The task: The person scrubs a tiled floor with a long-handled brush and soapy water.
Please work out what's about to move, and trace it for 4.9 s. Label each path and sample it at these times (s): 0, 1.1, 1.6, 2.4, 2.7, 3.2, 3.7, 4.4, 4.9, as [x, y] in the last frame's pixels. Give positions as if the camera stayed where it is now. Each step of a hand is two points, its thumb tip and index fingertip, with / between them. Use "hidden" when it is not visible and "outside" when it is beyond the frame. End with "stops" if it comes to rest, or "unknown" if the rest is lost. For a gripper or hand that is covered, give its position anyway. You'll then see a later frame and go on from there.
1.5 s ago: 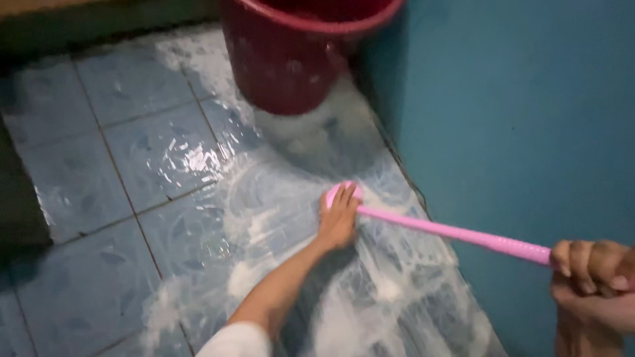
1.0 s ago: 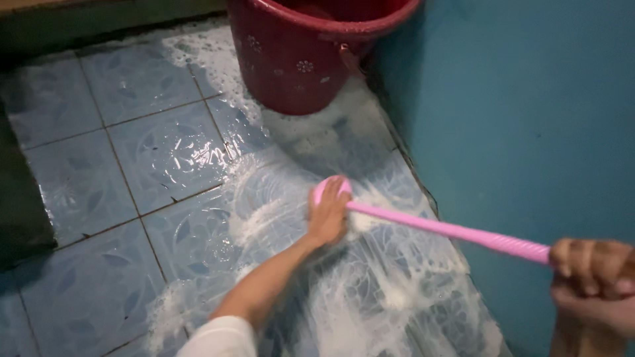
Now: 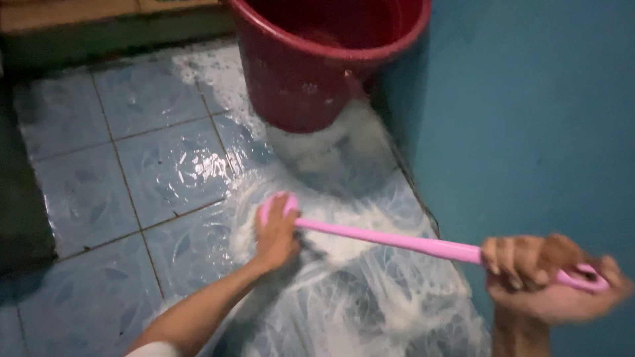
pink long-handled scrub brush: [422, 244] [474, 279] [464, 244] [487, 265] [402, 205] [418, 227] [373, 195] [172, 240] [57, 323]
left hand: [293, 233]/[299, 210] [343, 262]/[351, 244] [342, 203]/[350, 184] [345, 250]/[354, 221] [298, 198]/[307, 175] [294, 207]/[297, 181] [299, 224]/[288, 191] [85, 267]/[89, 233] outside
right hand: [623, 264]/[547, 288] outside outside/[588, 307] outside/[634, 310] [600, 234]/[530, 252] [613, 250]/[544, 268] [589, 206]/[459, 217] [132, 265]/[114, 242] [197, 256]/[200, 251]

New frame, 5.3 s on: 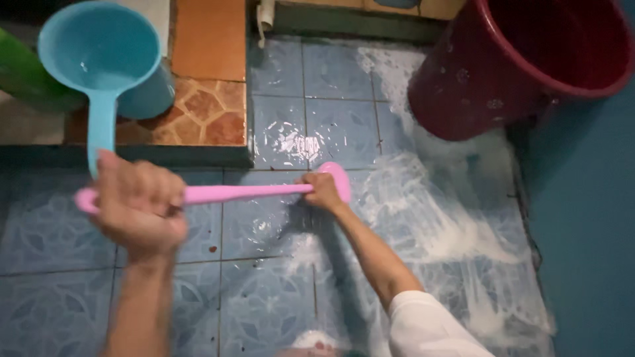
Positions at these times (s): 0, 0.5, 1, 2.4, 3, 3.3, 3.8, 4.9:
pink long-handled scrub brush: [228, 192] [248, 174] [305, 158] [226, 163] [223, 177] [287, 178] [283, 165] [283, 189]
left hand: [95, 152]/[128, 206] [130, 114]/[152, 158] [208, 106]/[220, 143] [78, 100]/[106, 150] [74, 127]/[101, 179] [176, 143]/[189, 186] [187, 122]/[207, 159] [212, 125]/[219, 161]
right hand: [304, 194]/[306, 191] [318, 188]/[319, 186] [356, 170]/[358, 170] [296, 173]/[298, 172] [298, 182]/[298, 177] [335, 177]/[334, 173] [340, 169]/[337, 164] [339, 217]/[341, 216]

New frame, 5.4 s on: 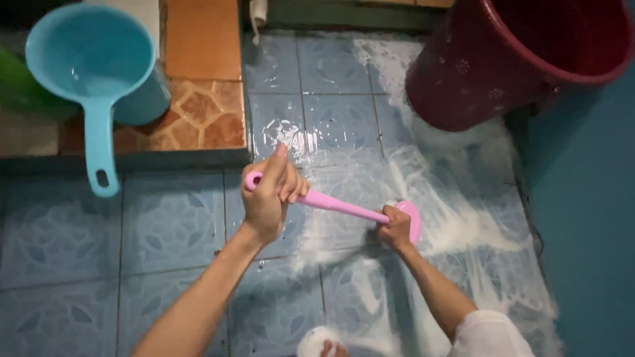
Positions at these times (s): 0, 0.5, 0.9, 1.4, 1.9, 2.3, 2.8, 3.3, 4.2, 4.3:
pink long-handled scrub brush: [337, 205] [225, 185] [274, 176] [337, 174] [231, 167] [253, 163] [248, 154] [245, 164] [240, 183] [269, 150]
left hand: [271, 150]/[275, 185] [114, 100]/[133, 149] [180, 116]/[200, 158] [264, 134]/[271, 173] [118, 103]/[152, 170] [172, 157]/[193, 180] [165, 123]/[179, 162] [139, 185]/[173, 215] [119, 201]/[165, 232] [187, 168]/[216, 194]
right hand: [371, 220]/[375, 220] [302, 216]/[307, 213] [330, 191]/[334, 188] [370, 178]/[372, 174] [283, 171]/[287, 169] [288, 157]/[290, 153] [294, 158]/[287, 148] [299, 128]/[293, 124] [306, 144]/[300, 139] [310, 111]/[302, 108]

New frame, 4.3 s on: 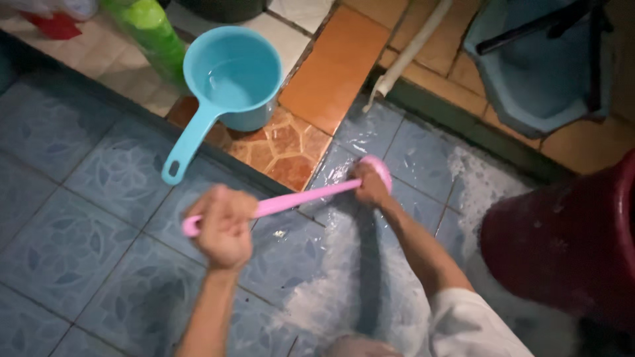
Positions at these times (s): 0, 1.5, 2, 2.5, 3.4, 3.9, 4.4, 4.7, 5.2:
pink long-handled scrub brush: [293, 200] [253, 241] [332, 175] [414, 159] [482, 256] [444, 228] [459, 227] [434, 233] [441, 225]
left hand: [204, 186]/[213, 217] [137, 244]/[157, 287] [311, 143]/[319, 175] [391, 199]/[419, 150] [396, 226]/[386, 225] [365, 196]/[360, 195] [355, 212]/[357, 210] [342, 218]/[341, 216] [348, 208]/[347, 206]
right hand: [355, 185]/[350, 179] [325, 214]/[328, 206] [339, 186]/[350, 157] [428, 153]/[437, 145] outside/[602, 294] outside/[550, 295] outside/[574, 267] [629, 282]/[546, 269] outside/[559, 272]

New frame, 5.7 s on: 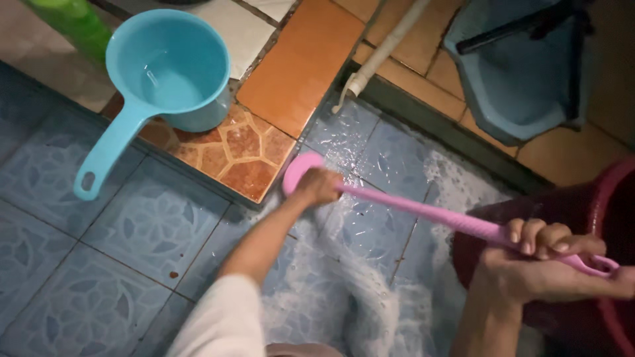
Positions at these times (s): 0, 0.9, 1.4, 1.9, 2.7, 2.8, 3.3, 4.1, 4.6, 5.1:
pink long-handled scrub brush: [437, 214] [452, 182] [455, 163] [470, 162] [474, 190] [482, 201] [469, 172] [421, 159] [478, 190] [493, 213]
left hand: [337, 190]/[337, 187] [357, 160]/[353, 156] [371, 133]/[373, 128] [380, 139]/[379, 134] [372, 174]/[370, 170] [375, 181]/[374, 177] [367, 163]/[362, 162] [338, 148]/[334, 146] [374, 172]/[369, 168] [382, 203]/[378, 201]
right hand: [628, 288]/[553, 262] [631, 237]/[562, 222] [620, 233]/[560, 207] [631, 221]/[568, 205] outside/[583, 221] outside/[603, 222] outside/[582, 186] [608, 174]/[532, 174] outside/[597, 218] outside/[630, 227]

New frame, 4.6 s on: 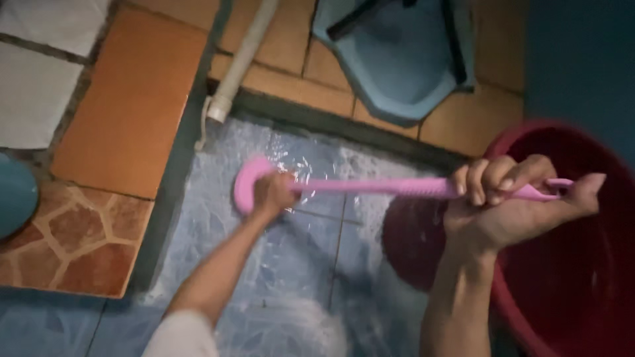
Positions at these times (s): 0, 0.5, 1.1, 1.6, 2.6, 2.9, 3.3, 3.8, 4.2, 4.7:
pink long-handled scrub brush: [392, 186] [413, 207] [388, 233] [321, 244] [332, 235] [389, 256] [374, 264] [334, 234] [339, 235] [348, 203]
left hand: [297, 187]/[290, 184] [315, 218]/[310, 217] [289, 238]/[282, 237] [246, 254]/[237, 260] [257, 218]/[251, 223] [290, 260]/[284, 261] [281, 265]/[277, 267] [259, 206]/[250, 211] [259, 215]/[253, 218] [272, 179]/[267, 179]
right hand: [588, 192]/[499, 202] outside/[534, 201] [587, 214]/[495, 231] [488, 200]/[421, 238] [523, 276]/[447, 276] [584, 265]/[493, 281] [570, 263]/[481, 286] [528, 277]/[448, 284] [536, 274]/[451, 275] [526, 267]/[448, 252]

